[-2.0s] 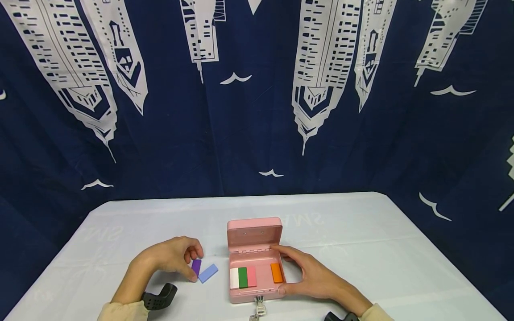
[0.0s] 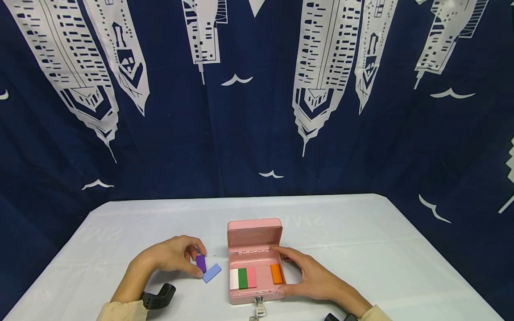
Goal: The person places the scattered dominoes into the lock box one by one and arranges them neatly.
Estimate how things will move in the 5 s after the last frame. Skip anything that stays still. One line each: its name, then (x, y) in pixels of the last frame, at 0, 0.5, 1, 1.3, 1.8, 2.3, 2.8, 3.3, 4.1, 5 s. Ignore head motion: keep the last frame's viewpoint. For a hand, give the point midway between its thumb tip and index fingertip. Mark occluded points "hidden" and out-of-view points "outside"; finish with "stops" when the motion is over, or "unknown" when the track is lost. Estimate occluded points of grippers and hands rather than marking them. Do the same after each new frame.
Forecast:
purple domino: (201, 264) (201, 264) (202, 264) (203, 263) (206, 264) (211, 263) (213, 262) (216, 266) (227, 268) (241, 269)
left hand: (207, 268) (208, 268) (209, 267) (211, 266) (214, 266) (218, 264) (219, 263) (223, 268) (236, 271) (250, 269)

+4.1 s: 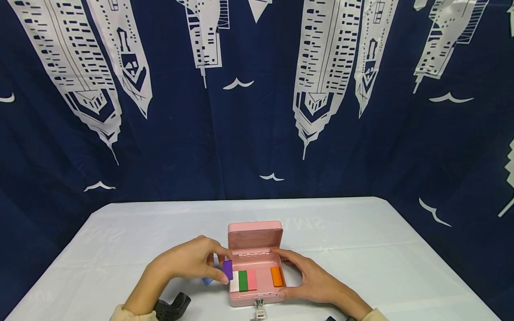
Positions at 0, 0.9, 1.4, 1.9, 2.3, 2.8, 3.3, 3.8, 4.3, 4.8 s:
purple domino: (227, 269) (242, 271) (250, 272) (255, 270) (257, 272) (262, 272) (265, 273) (267, 274) stops
left hand: (236, 273) (250, 271) (259, 275) (263, 273) (265, 275) (268, 274) (272, 273) (273, 275) stops

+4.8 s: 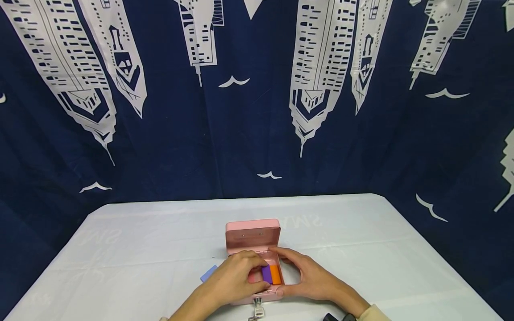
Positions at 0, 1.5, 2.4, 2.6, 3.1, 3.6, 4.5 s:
left hand: (275, 276) (273, 276) (274, 277) (274, 277) (274, 277) (274, 276) (269, 267)

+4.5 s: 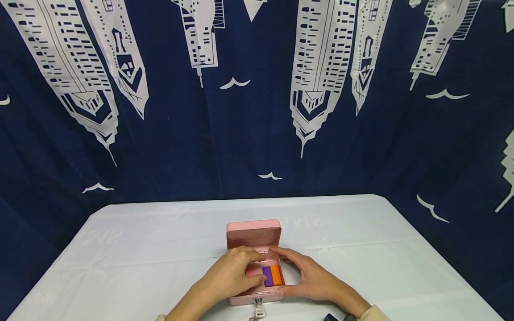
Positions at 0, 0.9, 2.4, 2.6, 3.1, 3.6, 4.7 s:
left hand: (269, 267) (261, 262) (236, 270) (233, 267) (227, 265) (224, 270) (217, 279)

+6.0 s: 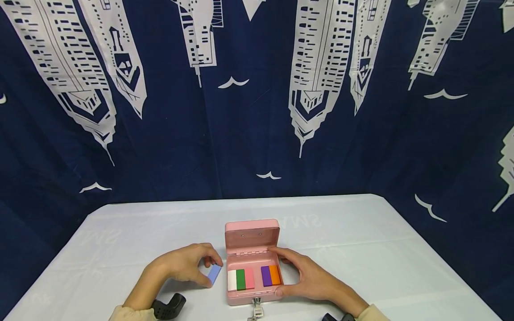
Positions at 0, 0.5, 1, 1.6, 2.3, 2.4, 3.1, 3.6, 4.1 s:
light blue domino: (214, 274) (214, 274) (214, 271) (215, 267) (222, 266) (223, 266) (233, 269) (238, 271) (244, 271)
left hand: (220, 278) (221, 278) (222, 273) (223, 269) (230, 267) (231, 267) (239, 272) (245, 273) (251, 273)

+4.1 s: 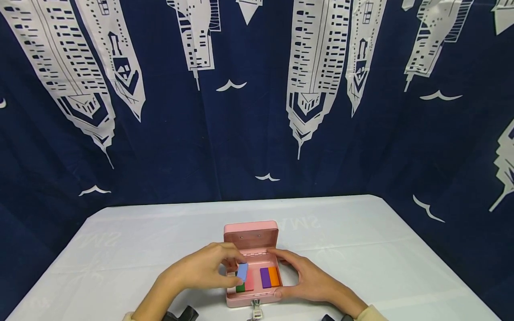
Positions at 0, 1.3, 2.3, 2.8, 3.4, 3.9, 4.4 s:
light blue domino: (242, 272) (256, 275) stops
left hand: (250, 274) (263, 277) stops

